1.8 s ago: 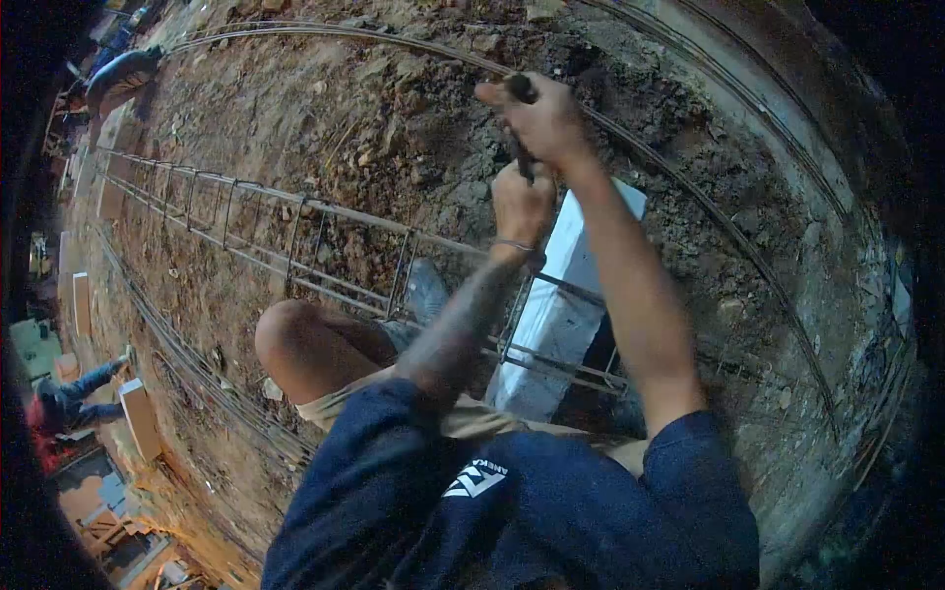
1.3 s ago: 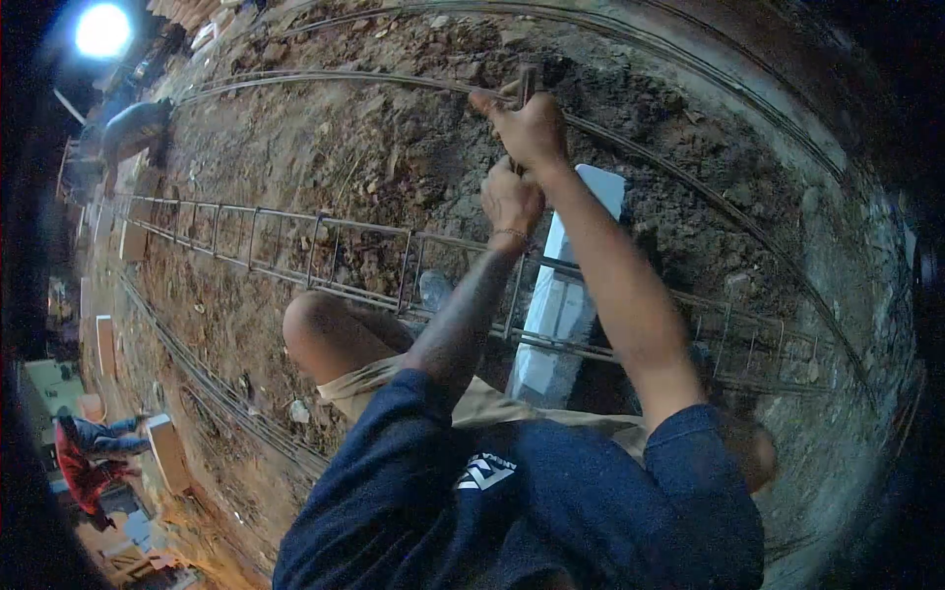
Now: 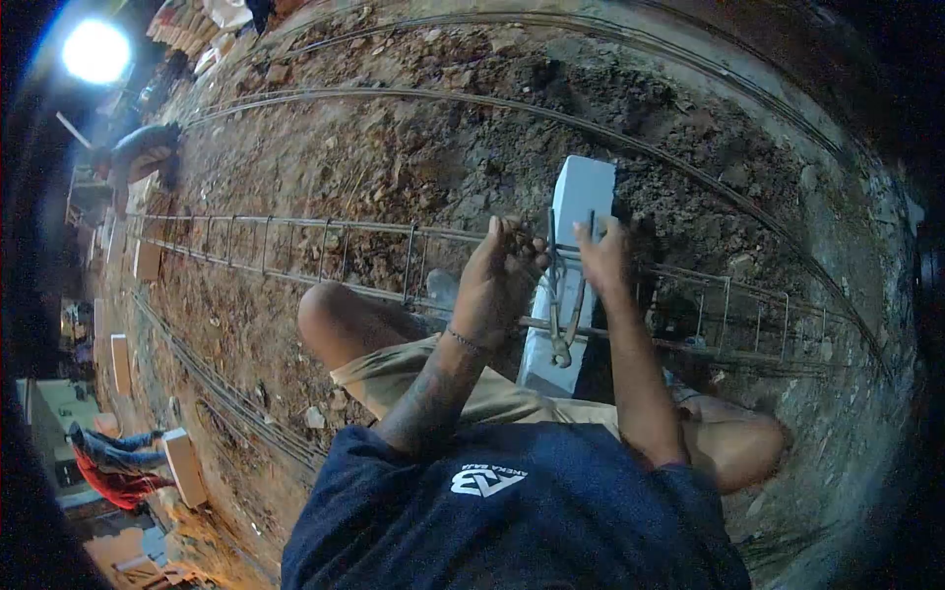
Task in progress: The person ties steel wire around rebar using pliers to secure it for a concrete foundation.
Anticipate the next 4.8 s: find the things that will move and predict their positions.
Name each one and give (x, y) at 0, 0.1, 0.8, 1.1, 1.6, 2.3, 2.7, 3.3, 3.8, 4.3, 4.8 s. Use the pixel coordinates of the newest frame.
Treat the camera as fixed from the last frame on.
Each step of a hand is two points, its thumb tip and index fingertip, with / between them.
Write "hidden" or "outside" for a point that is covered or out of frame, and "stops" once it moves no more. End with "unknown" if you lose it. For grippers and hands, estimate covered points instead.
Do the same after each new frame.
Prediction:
short thin steel tie wire: (534, 254) (551, 252) (625, 271) (657, 285) (689, 288) (723, 284) (729, 284) (793, 324) (737, 358) (736, 380) (719, 277)
left hand: (490, 219)/(518, 225) (503, 218)/(530, 221) (618, 239)/(617, 229) (656, 276)/(651, 263) (647, 296)/(652, 225) (657, 328)/(650, 352) (376, 318)/(357, 247) (532, 258)/(533, 232) (697, 433)/(700, 415) (735, 393)/(725, 412) (720, 270)/(717, 249)
right hand: (585, 221)/(599, 225) (609, 224)/(616, 219) (647, 285)/(638, 274) (658, 293)/(652, 292) (702, 277)/(702, 279) (748, 265)/(743, 269) (759, 262)/(756, 268) (827, 290)/(822, 296) (783, 333)/(782, 339) (780, 307)/(774, 306) (746, 339)/(740, 336)

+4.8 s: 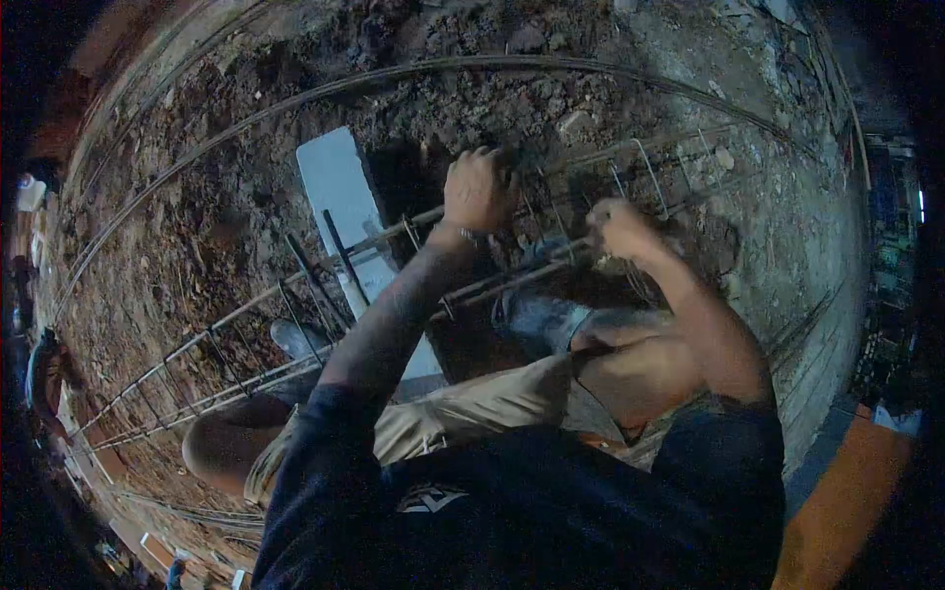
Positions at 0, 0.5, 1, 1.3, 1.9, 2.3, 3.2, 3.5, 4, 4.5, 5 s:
short thin steel tie wire: (517, 184) (539, 180) (547, 179) (535, 182) (545, 181) (540, 172) (535, 183) (532, 173) (532, 166) (540, 176) (541, 161)
left hand: (513, 174)/(496, 152) (531, 161)/(523, 156) (530, 184)/(535, 169) (523, 210)/(533, 181) (532, 189)/(527, 185) (526, 190)/(528, 179) (512, 183)/(503, 174) (523, 167)/(519, 170) (525, 166)/(505, 166) (526, 172)/(513, 155) (530, 170)/(525, 153)
right hand: (601, 228)/(592, 226) (561, 206)/(552, 193) (559, 190)/(556, 182) (543, 165)/(554, 176) (546, 173)/(540, 177) (547, 173)/(548, 185) (552, 186)/(549, 184) (540, 159)/(551, 167) (536, 172)/(541, 162) (561, 188)/(565, 191) (554, 150)/(557, 143)

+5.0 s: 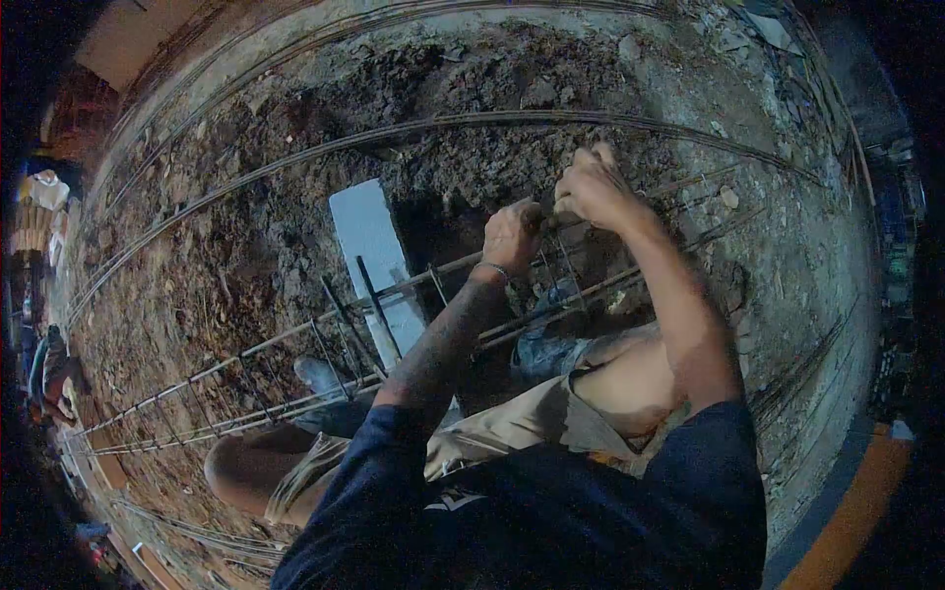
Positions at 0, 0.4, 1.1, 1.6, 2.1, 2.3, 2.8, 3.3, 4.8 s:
long-handled steel pliers: (362, 323) (362, 323) (362, 323) (362, 323) (362, 323) (378, 348) (637, 183) (607, 153) (556, 140)
left hand: (543, 224)/(538, 208) (548, 207)/(535, 204) (540, 202)/(522, 206) (528, 231)/(530, 210) (533, 238)/(518, 224) (547, 375)/(552, 355) (487, 271)/(473, 254) (531, 194)/(523, 194) (538, 171)/(533, 164)
right hand: (564, 206)/(566, 200) (549, 197)/(548, 178) (556, 226)/(561, 217) (569, 226)/(556, 211) (387, 349)/(414, 328) (358, 354)/(385, 345) (616, 158)/(620, 160) (606, 126)/(593, 133) (536, 81)/(535, 115)

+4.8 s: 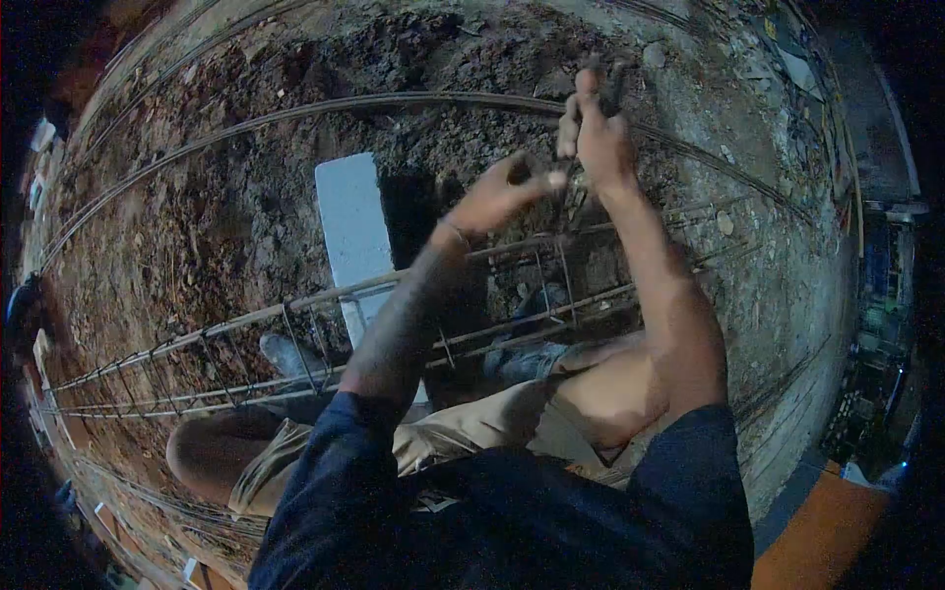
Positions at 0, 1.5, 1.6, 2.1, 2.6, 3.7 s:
long-handled steel pliers: (586, 152) (618, 155) (617, 152) (584, 166) (574, 138) (549, 154)
left hand: (564, 187)/(554, 172) (637, 179)/(618, 169) (638, 175)/(617, 168) (597, 168)/(581, 169) (591, 147)/(570, 158) (573, 150)/(568, 175)
right hand: (583, 84)/(571, 120) (671, 80)/(656, 106) (652, 78)/(637, 98) (586, 103)/(583, 109) (568, 57)/(577, 83) (526, 68)/(522, 92)

